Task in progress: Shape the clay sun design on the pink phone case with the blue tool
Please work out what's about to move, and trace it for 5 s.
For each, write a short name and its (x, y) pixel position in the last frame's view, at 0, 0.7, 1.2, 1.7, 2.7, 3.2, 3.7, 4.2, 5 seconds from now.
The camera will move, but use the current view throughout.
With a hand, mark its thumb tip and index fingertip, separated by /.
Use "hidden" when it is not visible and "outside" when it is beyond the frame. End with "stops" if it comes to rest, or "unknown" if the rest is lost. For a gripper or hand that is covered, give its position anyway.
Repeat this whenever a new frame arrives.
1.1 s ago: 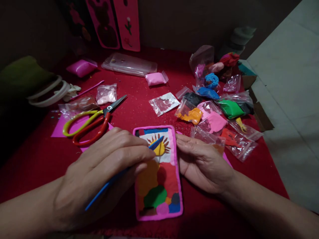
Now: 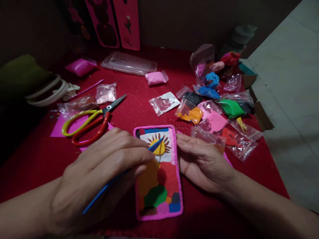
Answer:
blue plastic sculpting tool: (124, 173) (120, 176) (121, 175) (113, 179) (128, 173) (126, 174) (128, 173) stops
left hand: (143, 165)/(155, 161) (138, 168)/(153, 163) (141, 166)/(154, 163) (135, 167)/(152, 162) (143, 164)/(157, 161) (140, 164)/(157, 162) (145, 164)/(159, 161) stops

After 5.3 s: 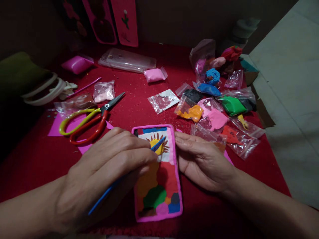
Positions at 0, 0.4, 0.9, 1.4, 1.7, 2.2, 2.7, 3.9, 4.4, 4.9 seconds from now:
left hand: (143, 166)/(156, 161) (142, 165)/(158, 161) (140, 166)/(156, 163) (140, 166)/(157, 161) (139, 168)/(156, 162) (140, 165)/(157, 159) (140, 169)/(158, 163) (138, 170)/(157, 162) (139, 167)/(158, 161) (141, 211)/(153, 181)

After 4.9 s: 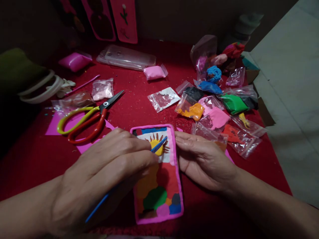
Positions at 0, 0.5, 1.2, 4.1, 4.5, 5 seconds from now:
blue plastic sculpting tool: (126, 177) (125, 177) (127, 176) (115, 177) (114, 180) (109, 185)
left hand: (141, 213)/(153, 181) (140, 193)/(157, 174) (139, 168)/(159, 162) (139, 172)/(150, 165) (136, 177)/(150, 166) (135, 179)/(150, 170)
right hand: (171, 140)/(166, 139) (172, 140)/(162, 135) (172, 140)/(170, 141) (172, 140)/(159, 133) stops

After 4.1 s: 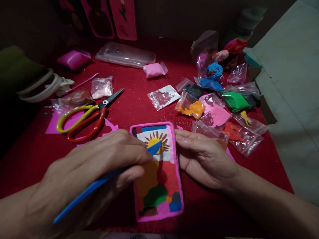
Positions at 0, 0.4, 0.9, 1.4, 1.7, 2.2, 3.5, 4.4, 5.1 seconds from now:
blue plastic sculpting tool: (113, 176) (112, 178) (107, 184) (119, 178) (119, 175) (122, 173) (123, 175) (118, 179) (121, 179)
left hand: (137, 170)/(149, 163) (135, 175)/(149, 164) (133, 177)/(149, 168) (134, 169)/(155, 162) (134, 172)/(151, 160) (139, 166)/(156, 155) (141, 172)/(158, 159) (134, 176)/(153, 164) (136, 176)/(156, 163)

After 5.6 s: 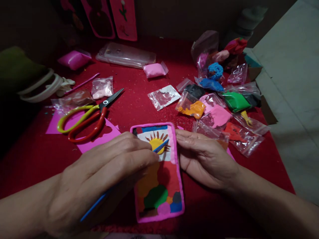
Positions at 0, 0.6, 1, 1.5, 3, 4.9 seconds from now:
blue plastic sculpting tool: (125, 177) (123, 178) (125, 178) (122, 178) (122, 182) (72, 114)
left hand: (136, 174)/(158, 162) (137, 195)/(153, 166) (135, 174)/(158, 160) (139, 176)/(157, 162) (129, 171)/(155, 164) (93, 115)/(109, 104)

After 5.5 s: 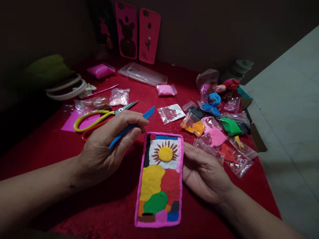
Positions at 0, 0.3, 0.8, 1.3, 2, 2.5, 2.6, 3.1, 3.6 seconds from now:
blue plastic sculpting tool: (132, 125) (131, 124) (128, 123) (131, 125) (129, 129) (128, 132) (121, 147) (107, 148) (111, 144)
pink phone case with clay sun design: (160, 179) (161, 179) (161, 178) (164, 177) (166, 172) (167, 173) (165, 172) (156, 165) (156, 165)
left hand: (137, 130)/(148, 125) (138, 127)/(147, 123) (134, 126)/(145, 122) (142, 131)/(144, 122) (143, 134)/(145, 122) (141, 132)/(157, 127) (139, 139)/(158, 132) (108, 164)/(117, 154) (99, 156)/(122, 146)
right hand: (179, 148)/(169, 141) (181, 148)/(167, 140) (184, 140)/(177, 141) (187, 142)/(180, 139) (192, 140)/(180, 135) (191, 141)/(183, 138) (189, 143)/(182, 138) (196, 151)/(187, 133) (206, 157)/(203, 142)

